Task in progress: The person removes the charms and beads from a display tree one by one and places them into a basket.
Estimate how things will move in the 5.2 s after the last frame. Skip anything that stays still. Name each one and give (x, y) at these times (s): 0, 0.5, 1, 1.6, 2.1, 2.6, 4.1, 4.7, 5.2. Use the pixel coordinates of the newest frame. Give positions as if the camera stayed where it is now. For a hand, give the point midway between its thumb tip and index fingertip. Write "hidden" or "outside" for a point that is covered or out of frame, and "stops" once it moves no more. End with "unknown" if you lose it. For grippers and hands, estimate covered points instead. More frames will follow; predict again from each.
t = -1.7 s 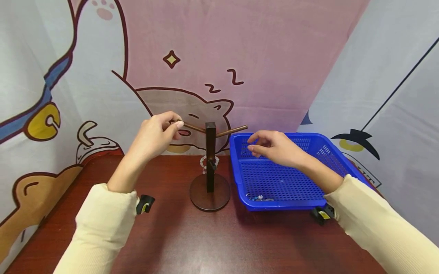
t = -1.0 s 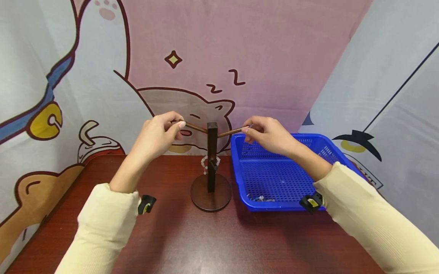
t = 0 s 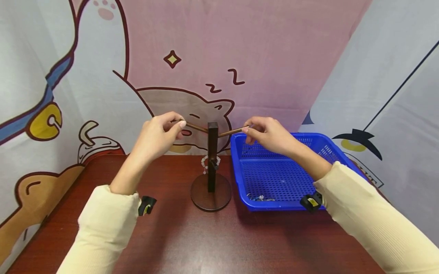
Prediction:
left hand: (189, 124) (192, 134) (216, 164) (222, 166) (218, 167) (208, 165) (190, 152) stops
right hand: (247, 131) (248, 132) (247, 132) (249, 133) (252, 136) (249, 144) (220, 166) (219, 166) (227, 172)

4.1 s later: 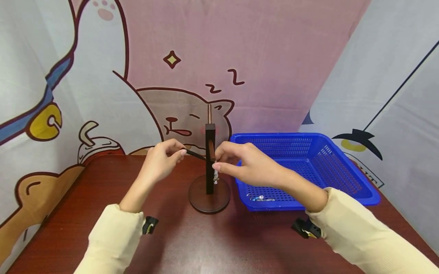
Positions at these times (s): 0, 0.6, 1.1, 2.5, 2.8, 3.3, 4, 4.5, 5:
clear bead bracelet with charms: (216, 173) (216, 173) (216, 173) (216, 171) (215, 171) (216, 172) (218, 170) (223, 165) (232, 162)
right hand: (219, 166) (218, 167) (226, 172) (220, 179) (219, 179) (219, 178) (224, 175) (230, 170) (240, 166)

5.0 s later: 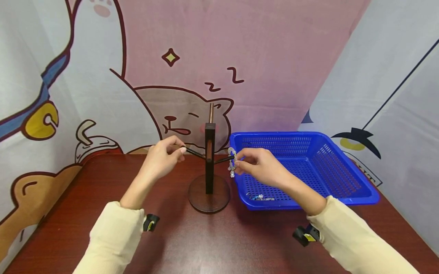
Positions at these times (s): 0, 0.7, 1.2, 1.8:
clear bead bracelet with charms: (232, 161) (242, 159) (255, 162) hidden
right hand: (239, 165) (252, 164) (265, 167) unknown

